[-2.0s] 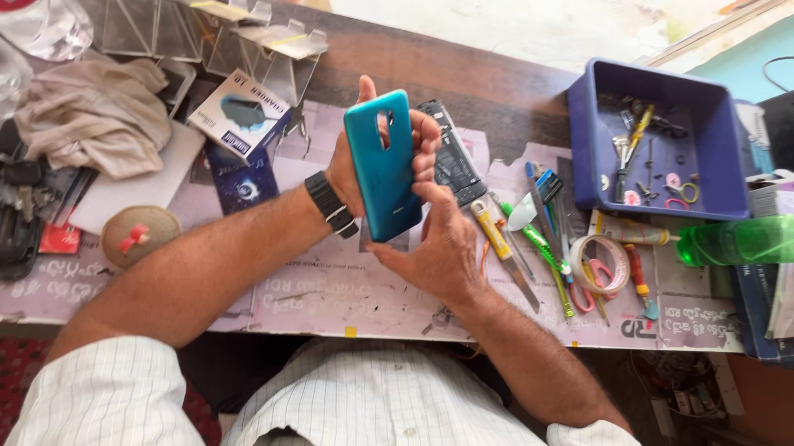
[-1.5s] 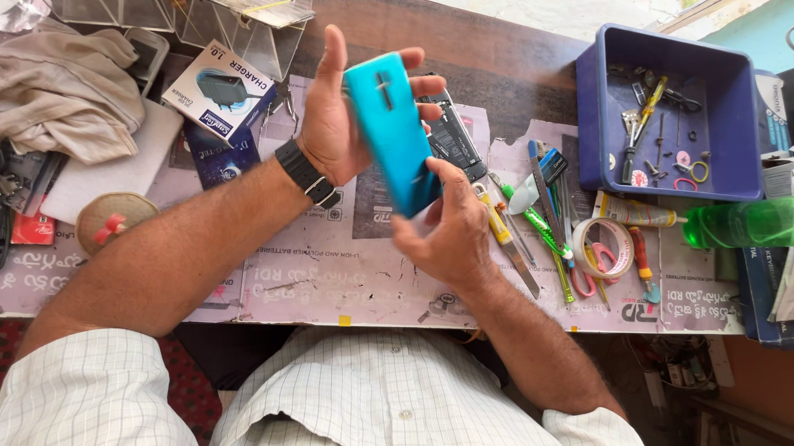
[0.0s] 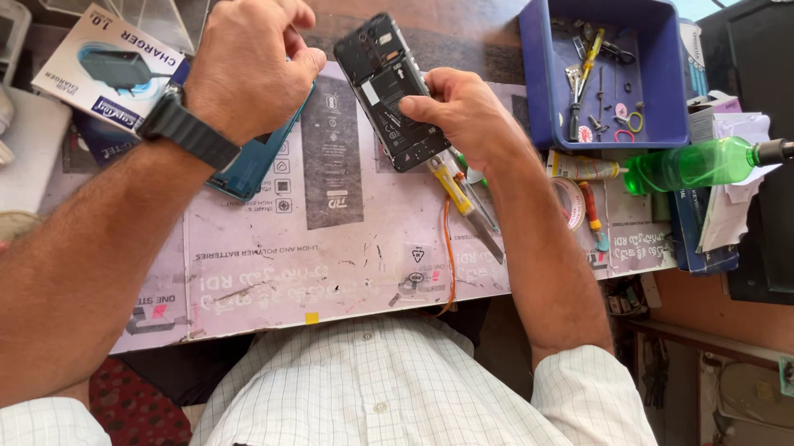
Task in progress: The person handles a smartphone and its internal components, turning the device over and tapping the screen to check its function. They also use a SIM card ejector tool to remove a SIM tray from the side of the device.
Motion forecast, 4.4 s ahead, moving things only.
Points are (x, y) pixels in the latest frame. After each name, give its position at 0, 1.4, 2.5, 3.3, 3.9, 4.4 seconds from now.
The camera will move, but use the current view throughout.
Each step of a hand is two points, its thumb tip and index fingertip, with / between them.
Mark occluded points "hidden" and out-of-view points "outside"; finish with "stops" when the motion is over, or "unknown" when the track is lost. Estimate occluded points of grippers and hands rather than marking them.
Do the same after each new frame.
black smartphone with exposed back: (391, 93) (376, 153) (409, 142) (364, 142) (338, 119) (330, 118)
left hand: (323, 53)/(315, 15) (369, 77)/(373, 91) (295, 119)/(237, 73) (350, 179)/(372, 125) (321, 138)/(341, 108) (331, 172)/(350, 133)
right hand: (406, 104)/(406, 103) (436, 133)/(322, 178) (467, 127)/(350, 166) (356, 206)/(375, 129) (381, 195)/(363, 138) (371, 195)/(365, 149)

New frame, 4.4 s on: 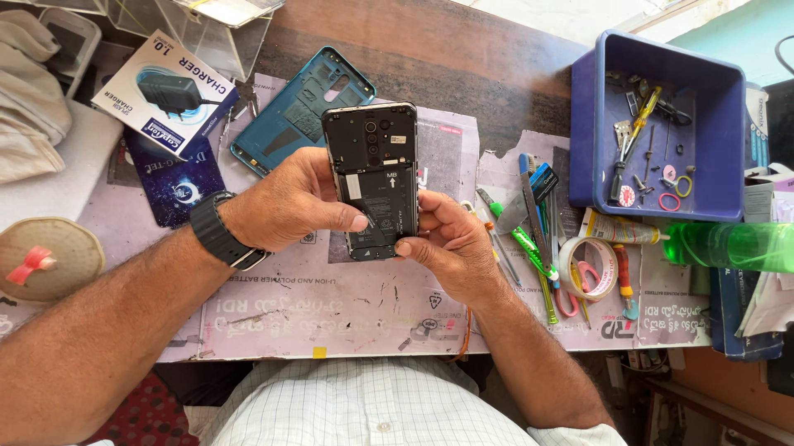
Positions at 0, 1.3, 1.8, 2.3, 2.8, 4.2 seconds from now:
black smartphone with exposed back: (375, 182) (375, 175) (429, 158) stops
left hand: (367, 228)/(390, 189) (360, 214)/(384, 166) (375, 195)/(388, 159) (377, 202)/(390, 163) stops
right hand: (402, 247)/(401, 197) (377, 270)/(417, 163) (508, 198)/(419, 180) (503, 188)/(418, 174) stops

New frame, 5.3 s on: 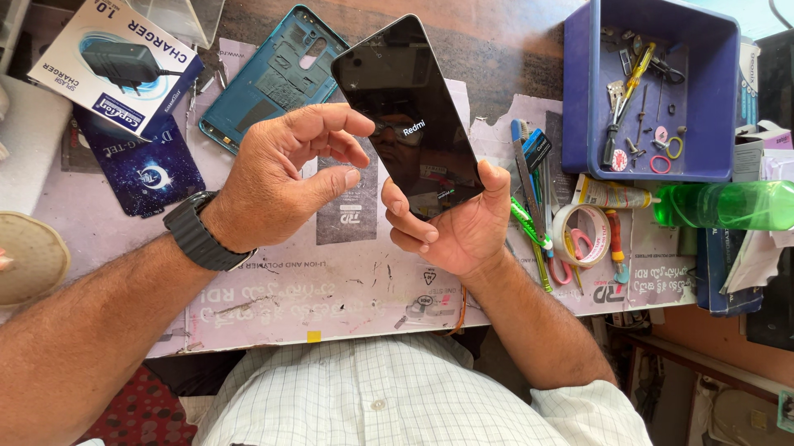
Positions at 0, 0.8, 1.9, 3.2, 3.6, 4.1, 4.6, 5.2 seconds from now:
black smartphone with exposed back: (408, 121) (404, 128) (324, 131) (330, 153) (330, 147) (328, 137) (354, 152) (358, 157)
left hand: (356, 177)/(368, 128) (356, 161)/(351, 133) (294, 128)/(304, 102) (278, 140)/(307, 121) (281, 133)/(310, 120) (276, 127)/(310, 103) (309, 149)/(338, 122) (311, 153)/(339, 129)
right hand: (493, 157)/(393, 150) (480, 159)/(396, 165) (394, 216)/(359, 188) (386, 220)/(345, 202) (390, 217)/(347, 196) (409, 210)/(349, 190) (428, 173)/(348, 182) (421, 179)/(348, 184)

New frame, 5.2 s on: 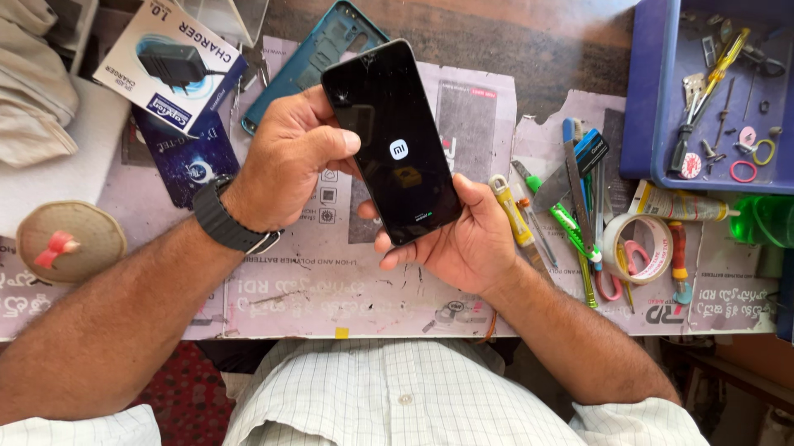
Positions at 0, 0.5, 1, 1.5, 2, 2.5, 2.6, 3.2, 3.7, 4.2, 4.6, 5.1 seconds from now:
black smartphone with exposed back: (395, 142) (394, 141) (393, 140) (392, 141) (392, 142) (410, 130) (405, 137) (398, 164) (404, 177) (391, 179) (387, 182) (384, 182)
left hand: (347, 138)/(376, 114) (348, 138)/(376, 112) (346, 140)/(373, 113) (348, 139)/(374, 113) (345, 142)/(374, 118) (386, 170)/(394, 92) (392, 191)/(406, 110) (393, 204)/(408, 153) (390, 218)/(414, 180) (388, 180)/(393, 128) (390, 177)/(381, 118) (389, 171)/(369, 98)
right hand: (459, 168)/(384, 170) (460, 167)/(385, 168) (460, 169)/(385, 170) (460, 170)/(384, 171) (459, 171)/(384, 172) (422, 229)/(427, 155) (406, 228)/(431, 154) (422, 213)/(447, 147) (436, 183)/(434, 161) (417, 191)/(421, 168) (402, 187)/(407, 159) (411, 194)/(414, 169)

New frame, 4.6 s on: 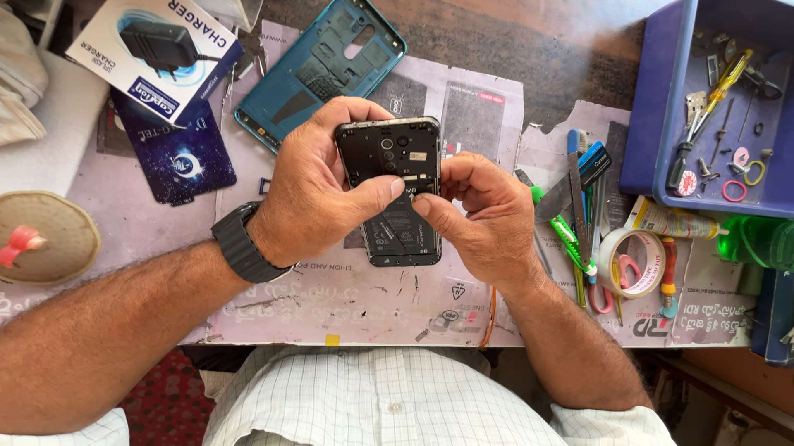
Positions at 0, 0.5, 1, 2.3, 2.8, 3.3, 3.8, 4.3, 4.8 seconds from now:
left hand: (397, 187)/(392, 124) (397, 181)/(381, 101) (405, 191)/(385, 114) (393, 190)/(384, 112) (386, 153)/(378, 98) (388, 159)/(386, 114) (366, 144)/(385, 113) (366, 145)/(379, 145) (365, 143)/(376, 145)
right hand: (409, 198)/(416, 169) (417, 204)/(422, 178) (429, 198)/(427, 179) (426, 196)/(422, 177) (411, 210)/(410, 183) (418, 207)/(416, 157) (424, 230)/(412, 219) (459, 267)/(440, 258) (458, 263)/(437, 254)

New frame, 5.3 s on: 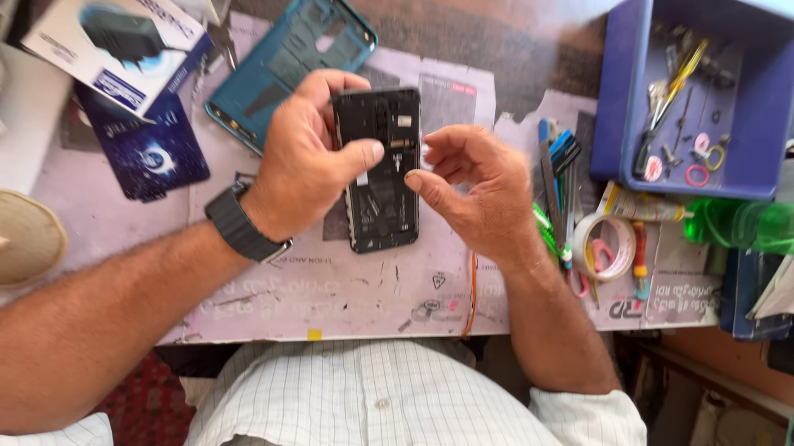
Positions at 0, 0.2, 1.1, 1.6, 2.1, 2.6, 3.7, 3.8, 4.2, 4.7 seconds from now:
black smartphone with exposed back: (380, 168) (379, 170) (379, 178) (384, 182) (381, 186) (378, 189) (381, 186) (384, 187) (382, 181) (388, 181)
left hand: (377, 147)/(369, 90) (380, 154)/(370, 93) (388, 167)/(372, 92) (386, 171)/(375, 93) (388, 173)/(371, 96) (388, 173)/(368, 104) (393, 172)/(369, 90) (398, 170)/(371, 95) (379, 168)/(364, 72) (380, 172)/(370, 75)
right hand: (411, 181)/(422, 146) (413, 170)/(423, 139) (404, 179)/(406, 148) (408, 177)/(410, 155) (403, 178)/(403, 159) (400, 180)/(402, 163) (403, 179)/(404, 160) (406, 176)/(407, 160) (410, 176)/(411, 155) (406, 173)/(410, 151)

